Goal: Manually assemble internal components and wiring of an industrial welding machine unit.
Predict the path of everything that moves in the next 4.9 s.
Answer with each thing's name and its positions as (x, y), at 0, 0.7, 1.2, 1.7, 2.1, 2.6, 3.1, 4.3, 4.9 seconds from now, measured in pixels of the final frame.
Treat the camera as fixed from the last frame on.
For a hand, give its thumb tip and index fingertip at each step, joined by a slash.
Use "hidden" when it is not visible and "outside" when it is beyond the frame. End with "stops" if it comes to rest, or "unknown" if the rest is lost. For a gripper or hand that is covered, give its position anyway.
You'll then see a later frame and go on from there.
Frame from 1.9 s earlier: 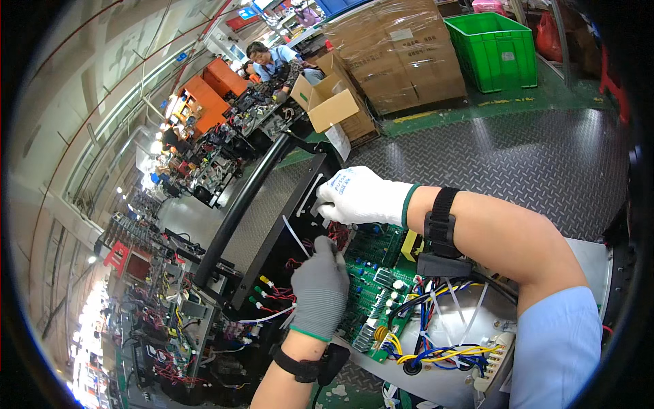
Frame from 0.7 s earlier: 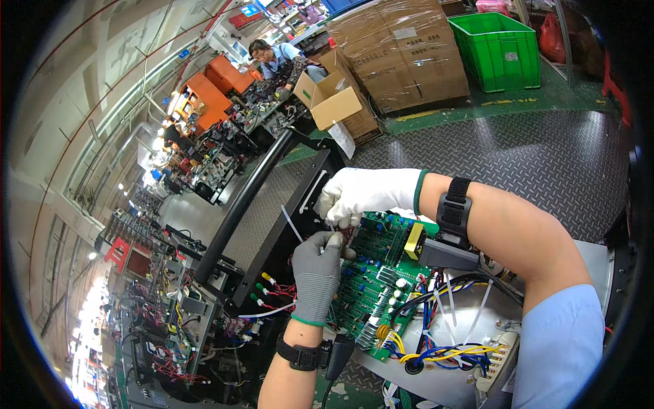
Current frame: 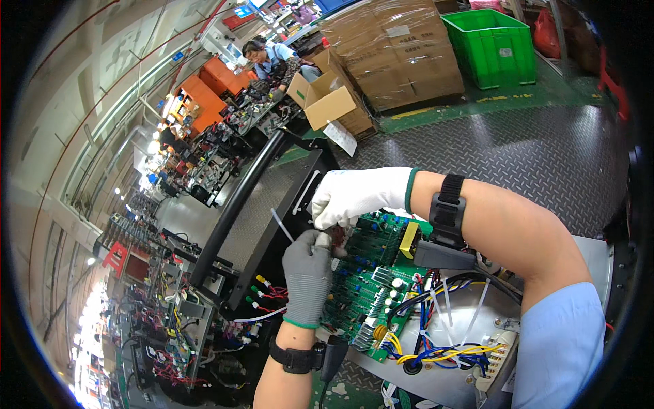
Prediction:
open black welding machine: (431, 310) (431, 310) (431, 310) (431, 310) (431, 310) (451, 325) (390, 276) (346, 247) (414, 303)
white cable tie: (283, 226) (291, 231) (297, 234) (297, 234) (297, 234) (297, 234) hidden hidden hidden
left hand: (326, 237)/(331, 239) (326, 230)/(316, 231) (204, 362)/(214, 354) (321, 396)/(320, 389) (315, 396)/(314, 388) outside/(299, 408) outside/(337, 405) (256, 342)/(250, 336) outside/(254, 405)
right hand: (323, 228)/(325, 227) (297, 228)/(304, 229) (323, 190)/(333, 185) (198, 335)/(181, 326) unknown

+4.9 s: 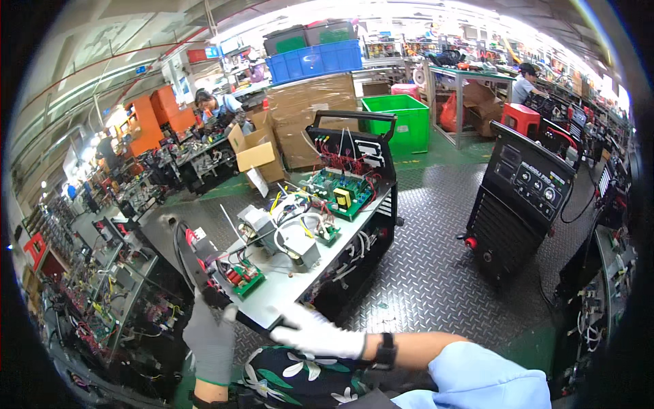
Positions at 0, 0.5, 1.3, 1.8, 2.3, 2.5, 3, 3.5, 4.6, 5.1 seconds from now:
open black welding machine: (301, 251) (323, 248) (311, 262) (315, 256) stops
white cable tie: hidden hidden hidden hidden hidden hidden (382, 340) (389, 323) (388, 254) (395, 269)
bunch of white cable ties: hidden hidden hidden (321, 318) (391, 326) (397, 328) (378, 345) (307, 308) (373, 268) (379, 288)
left hand: (234, 308)/(198, 288) (225, 297)/(195, 283) (173, 287)/(160, 275) (343, 302)/(345, 284) (391, 333)/(386, 328) (398, 335)/(395, 330) (389, 349)/(386, 349) (323, 298)/(320, 292) (381, 263)/(382, 259) (380, 285)/(382, 274)
right hand: (276, 334)/(273, 308) (431, 177)/(442, 164) (418, 212)/(424, 217) (330, 358)/(325, 356) (399, 326)/(395, 314) (409, 327)/(405, 319) (390, 339)/(384, 329) (430, 296)/(422, 294) (402, 255)/(399, 241) (420, 267)/(413, 248)

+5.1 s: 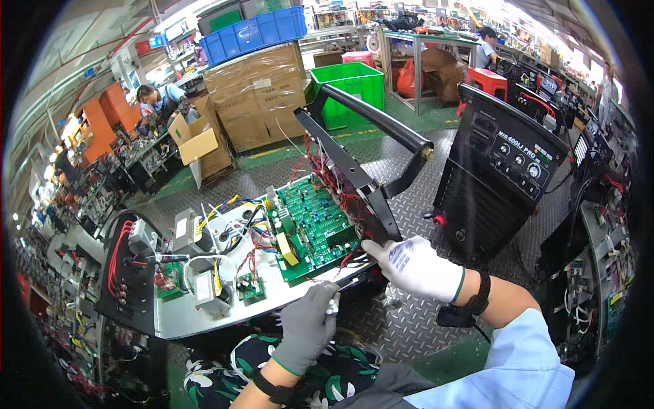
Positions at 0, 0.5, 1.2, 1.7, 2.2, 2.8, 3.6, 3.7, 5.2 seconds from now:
white cable tie: (353, 273) (347, 268) (373, 261) (377, 261) (363, 268) (356, 267) (357, 256) (358, 254) (359, 270)
bunch of white cable ties: (332, 305) (326, 284) (367, 284) (365, 288) (356, 283) hidden hidden hidden hidden
left hand: (332, 300)/(334, 288) (321, 288)/(327, 270) (355, 284)/(357, 274) (354, 294)/(357, 283) (354, 287)/(356, 275) (339, 280)/(337, 275) (345, 257)/(342, 251) (347, 256)/(344, 250) (341, 273)/(342, 265)
right hand: (384, 268)/(372, 246) (365, 257)/(368, 257) (387, 259)/(383, 251) (395, 263)/(390, 244) (366, 254)/(363, 250) (369, 253)/(374, 248) (371, 253)/(360, 237) (371, 252)/(360, 239) (363, 262)/(351, 255)

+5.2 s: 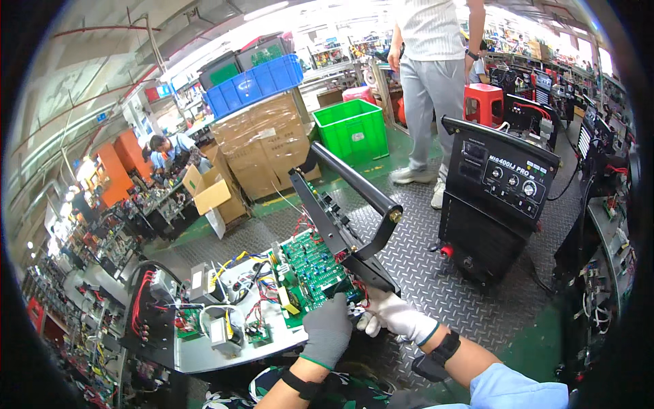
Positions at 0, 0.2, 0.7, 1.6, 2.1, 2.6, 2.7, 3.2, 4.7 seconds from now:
white cable tie: (359, 309) (358, 314) (365, 314) (376, 310) (376, 309) (373, 312) (372, 313) (368, 313) (376, 324)
left hand: (341, 313)/(342, 306) (341, 316)/(341, 307) (363, 312)/(359, 302) (370, 318)/(368, 305) (371, 319)/(368, 307) (373, 317)/(365, 306) (369, 315)/(360, 304) (356, 314)/(351, 312) outside
right hand: (362, 302)/(352, 295) (364, 309)/(354, 297) (374, 311)/(376, 311) (386, 311)/(384, 306) (385, 313)/(385, 309) (379, 319)/(381, 315) (380, 320)/(380, 317) (383, 320)/(379, 316) (393, 301)/(395, 278)

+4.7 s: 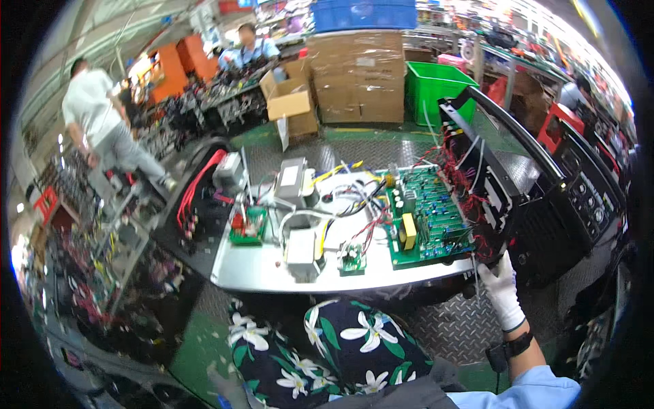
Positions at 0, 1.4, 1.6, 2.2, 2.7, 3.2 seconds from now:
open black welding machine: (347, 230) (371, 223) (383, 216) (346, 217) (315, 167) (290, 155)
left hand: (225, 368)/(219, 366) (357, 265)/(352, 264) (363, 255)/(353, 257) (173, 231)/(152, 218) (253, 230)/(225, 206) (281, 161)/(252, 148)
right hand: (482, 265)/(491, 242) (475, 271)/(491, 242) (474, 269)/(491, 240) (487, 238)/(485, 223) (390, 172)/(399, 151) (366, 228)/(363, 215)

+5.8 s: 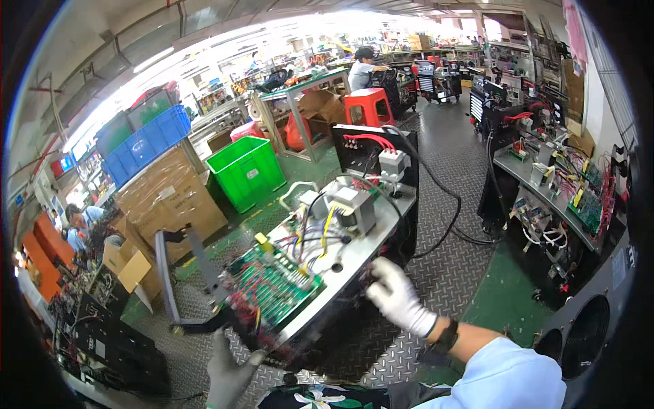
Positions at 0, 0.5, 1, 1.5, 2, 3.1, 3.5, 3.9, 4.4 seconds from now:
open black welding machine: (312, 261) (250, 323) (242, 334) stops
thick black power cable: (450, 199) (391, 270) (353, 179) (292, 210) stops
thin black sleeved cable: (315, 199) (315, 199) (315, 199) (315, 199) (315, 199) (241, 269) (274, 327) (274, 339) (241, 342)
left hand: (259, 354)/(223, 327) (170, 390)/(166, 381) (165, 407)/(159, 404) outside (244, 373)/(219, 359) (238, 365)/(222, 352) (243, 369)/(225, 357) (240, 361)/(222, 353) (249, 362)/(227, 358)
right hand: (365, 294)/(366, 268) (327, 298)/(328, 289) (386, 121)/(381, 117) (293, 260)/(267, 253) (257, 357)/(251, 345) (253, 258)/(270, 252) (285, 303)/(300, 300) (291, 322)/(306, 314) (200, 304)/(203, 300)

